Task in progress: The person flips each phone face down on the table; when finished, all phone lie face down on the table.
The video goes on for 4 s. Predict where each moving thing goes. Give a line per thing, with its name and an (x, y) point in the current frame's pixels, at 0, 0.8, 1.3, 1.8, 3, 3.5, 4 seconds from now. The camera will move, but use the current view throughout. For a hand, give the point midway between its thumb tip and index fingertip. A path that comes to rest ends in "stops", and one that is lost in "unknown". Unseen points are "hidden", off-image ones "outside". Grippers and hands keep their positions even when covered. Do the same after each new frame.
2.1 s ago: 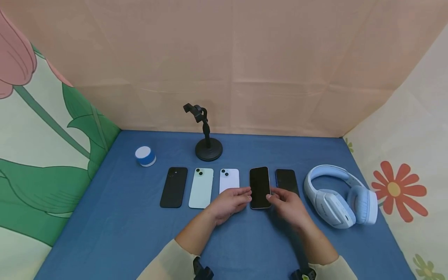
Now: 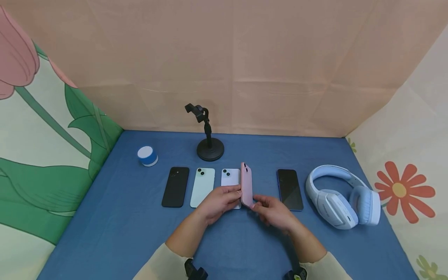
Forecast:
pink smartphone: (246, 185) (245, 185) (244, 186) (246, 186) (255, 186) stops
right hand: (248, 202) (249, 201) (248, 201) (251, 201) (263, 201) stops

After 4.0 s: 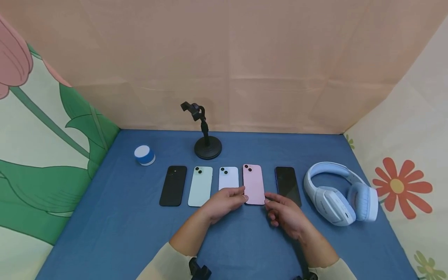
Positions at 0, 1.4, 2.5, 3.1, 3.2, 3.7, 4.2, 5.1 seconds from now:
blue smartphone: (288, 187) (288, 187) (288, 187) (288, 187) (288, 187) (286, 184) (279, 181) (271, 183)
left hand: (244, 193) (255, 192) (280, 199) (280, 200) (280, 200) (280, 198) (277, 191) (268, 189)
right hand: (261, 198) (274, 197) (295, 199) (294, 200) (294, 200) (293, 197) (281, 195) (276, 198)

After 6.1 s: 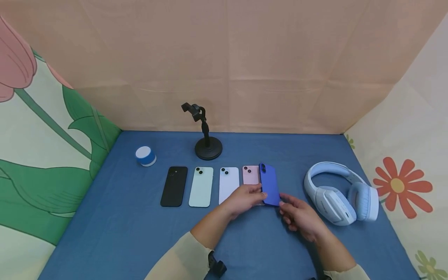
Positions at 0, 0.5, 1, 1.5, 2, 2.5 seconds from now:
right hand: (276, 199) (282, 199) stops

